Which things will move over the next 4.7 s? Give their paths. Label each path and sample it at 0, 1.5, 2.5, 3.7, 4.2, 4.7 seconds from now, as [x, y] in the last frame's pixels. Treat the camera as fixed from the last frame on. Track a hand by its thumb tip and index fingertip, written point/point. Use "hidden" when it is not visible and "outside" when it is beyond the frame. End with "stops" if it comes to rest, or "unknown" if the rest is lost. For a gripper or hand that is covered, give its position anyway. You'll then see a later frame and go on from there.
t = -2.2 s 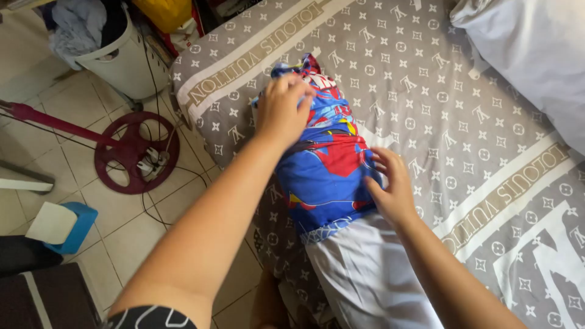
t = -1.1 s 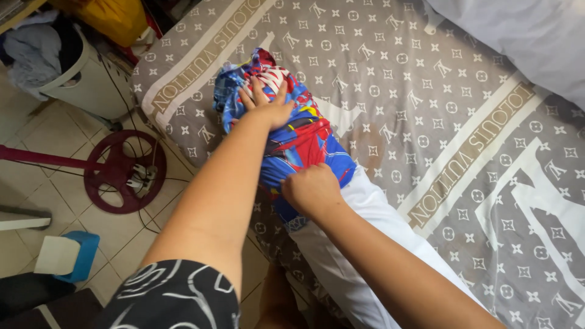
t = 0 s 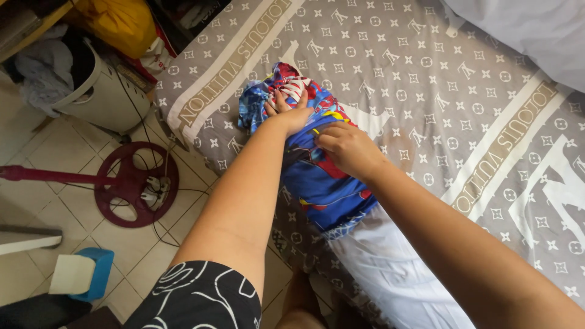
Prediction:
Spider-Man bolster cover: [306, 151] [313, 148] [325, 160] [304, 99] [294, 109] [303, 122]
white bolster pillow: [375, 251] [373, 250] [370, 258] [350, 193] [346, 195] [342, 211]
left hand: [315, 109]/[305, 90] [310, 111]/[303, 94] [327, 123]/[322, 105] [278, 29]/[277, 16] [291, 74]/[288, 62] [294, 92]/[291, 74]
right hand: [324, 150]/[319, 145] [318, 165]/[325, 167] [325, 186]/[335, 186] [308, 151]/[319, 152] [308, 112]/[299, 106] [326, 156]/[333, 157]

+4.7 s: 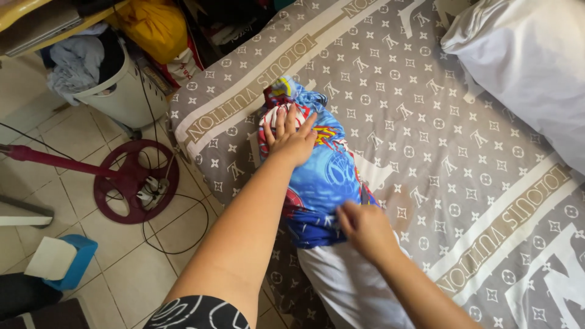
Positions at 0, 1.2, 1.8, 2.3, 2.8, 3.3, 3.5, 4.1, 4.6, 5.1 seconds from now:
Spider-Man bolster cover: [318, 166] [318, 176] [323, 174] [317, 159] [319, 157] [311, 155] [307, 156] [310, 154] [309, 155] [317, 160]
white bolster pillow: [343, 270] [349, 280] [358, 279] [362, 275] [366, 274] [354, 274] [353, 274] [355, 271] [355, 272] [350, 282]
left hand: [314, 133]/[314, 114] [326, 127]/[300, 114] [327, 137]/[325, 123] [326, 190]/[322, 187] [334, 217]/[329, 214] [305, 185]/[304, 174] [305, 185]/[304, 180] [313, 192]/[310, 183] [303, 199]/[300, 193] [322, 170]/[312, 170]
right hand: [337, 210]/[344, 211] [340, 196]/[337, 176] [337, 188]/[337, 177] [359, 186]/[361, 183] [351, 190]/[355, 195] [340, 184]/[339, 174] [336, 182]/[334, 178] [336, 197]/[333, 187] [315, 194]/[317, 191] [329, 206]/[341, 216]

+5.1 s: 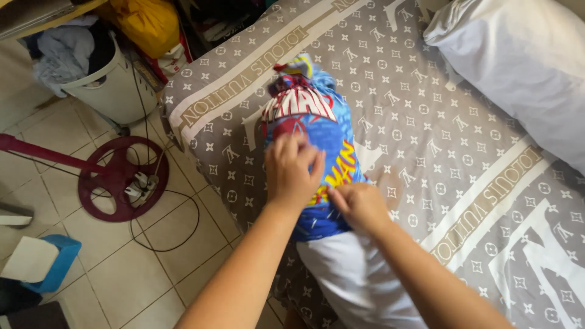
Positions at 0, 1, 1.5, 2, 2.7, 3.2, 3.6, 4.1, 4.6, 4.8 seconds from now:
Spider-Man bolster cover: [318, 146] [312, 174] [316, 164] [291, 88] [296, 93] [296, 91] [308, 99] [304, 113] [316, 122] [316, 120]
white bolster pillow: [352, 263] [339, 277] [350, 272] [339, 204] [344, 192] [337, 188] [342, 210] [348, 227] [347, 232] [352, 233]
left hand: [324, 154]/[314, 155] [318, 181]/[289, 140] [299, 178]/[282, 176] [255, 85]/[247, 78] [302, 69]/[305, 62] [304, 68]/[306, 64] [318, 80]/[316, 67] [318, 78]/[306, 73] [326, 96]/[327, 84] [325, 93]/[326, 81]
right hand: [329, 192]/[340, 202] [361, 204]/[352, 204] [375, 206]/[368, 208] [317, 151]/[330, 127] [340, 131]/[324, 96] [319, 115]/[310, 102] [337, 181]/[340, 172] [342, 160]/[330, 129] [342, 198]/[354, 200] [349, 153]/[341, 126]

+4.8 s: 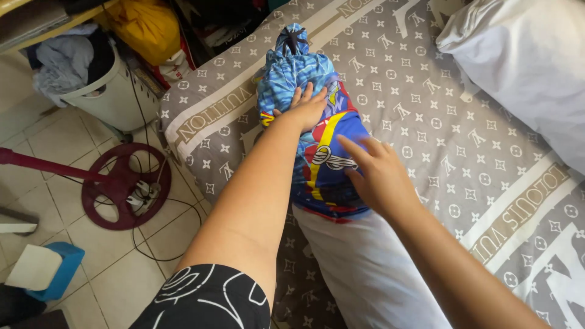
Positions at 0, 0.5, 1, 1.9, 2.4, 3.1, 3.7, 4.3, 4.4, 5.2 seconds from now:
Spider-Man bolster cover: [315, 130] [317, 128] [319, 131] [318, 107] [303, 86] [296, 93] [296, 92] [310, 120] [310, 119] [316, 125]
white bolster pillow: [352, 249] [358, 247] [354, 251] [359, 234] [356, 193] [345, 194] [342, 193] [348, 232] [347, 230] [336, 241]
left hand: [324, 102]/[325, 89] [325, 100]/[326, 86] [327, 106]/[327, 92] [353, 149]/[288, 118] [291, 77]/[284, 48] [300, 75]/[298, 70] [302, 79]/[299, 72] [310, 102]/[308, 90] [311, 100]/[308, 88] [319, 106]/[315, 92]
right hand: [347, 169]/[339, 141] [330, 139]/[333, 138] [351, 190]/[359, 172] [390, 198]/[383, 200] [323, 205]/[329, 213] [341, 132]/[332, 111] [334, 121]/[322, 106] [350, 175]/[355, 148] [343, 156]/[341, 134] [329, 197]/[337, 203]

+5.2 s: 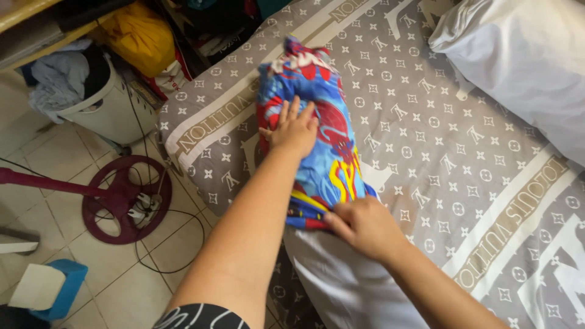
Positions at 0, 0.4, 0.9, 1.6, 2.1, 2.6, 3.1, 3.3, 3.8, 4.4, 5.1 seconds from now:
Spider-Man bolster cover: [313, 139] [315, 136] [318, 125] [363, 101] [344, 122] [300, 111] [258, 100] [256, 101] [264, 126] [249, 131] [268, 145]
white bolster pillow: [340, 260] [352, 257] [374, 255] [431, 236] [420, 246] [363, 235] [331, 220] [321, 223] [340, 251] [324, 244] [330, 265]
left hand: [315, 118]/[311, 103] [325, 154]/[310, 127] [302, 199]/[298, 187] [407, 166]/[396, 168] [401, 200]/[390, 199] [302, 180]/[303, 180] [285, 157]/[282, 140] [278, 154]/[274, 149] [325, 222]/[323, 214] [294, 170]/[294, 163] [287, 132]/[253, 105]
right hand: [330, 216]/[339, 221] [352, 199]/[356, 202] [323, 300]/[324, 272] [376, 235]/[385, 191] [392, 240]/[391, 212] [396, 211]/[389, 220] [296, 253]/[301, 253] [291, 217]/[297, 175] [304, 215]/[303, 194] [315, 180]/[305, 166] [339, 212]/[331, 199]

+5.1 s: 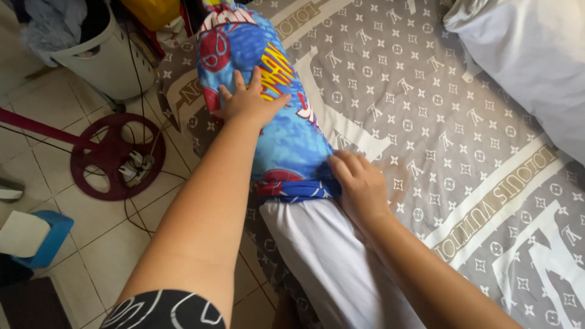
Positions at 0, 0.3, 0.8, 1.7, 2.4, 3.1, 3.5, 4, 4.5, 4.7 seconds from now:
Spider-Man bolster cover: [270, 110] [294, 141] [332, 105] [373, 124] [374, 97] [334, 37] [341, 34] [365, 30] [388, 52] [398, 57]
white bolster pillow: [322, 233] [332, 266] [388, 232] [423, 273] [429, 239] [350, 174] [358, 174] [388, 174] [407, 195] [418, 190]
left hand: [290, 99]/[257, 68] [318, 112]/[284, 75] [355, 133]/[356, 103] [396, 127]/[395, 113] [350, 124]/[338, 144] [323, 94]/[308, 78] [331, 104]/[334, 87] [378, 71]/[383, 56] [403, 81]/[401, 59] [422, 80]/[421, 67]
right hand: [336, 181]/[329, 167] [361, 246]/[348, 237] [408, 183]/[409, 166] [437, 259]/[435, 249] [440, 196]/[449, 192] [370, 119]/[373, 102] [348, 112]/[345, 102] [390, 118]/[389, 115] [432, 157]/[432, 146] [445, 129]/[454, 126]

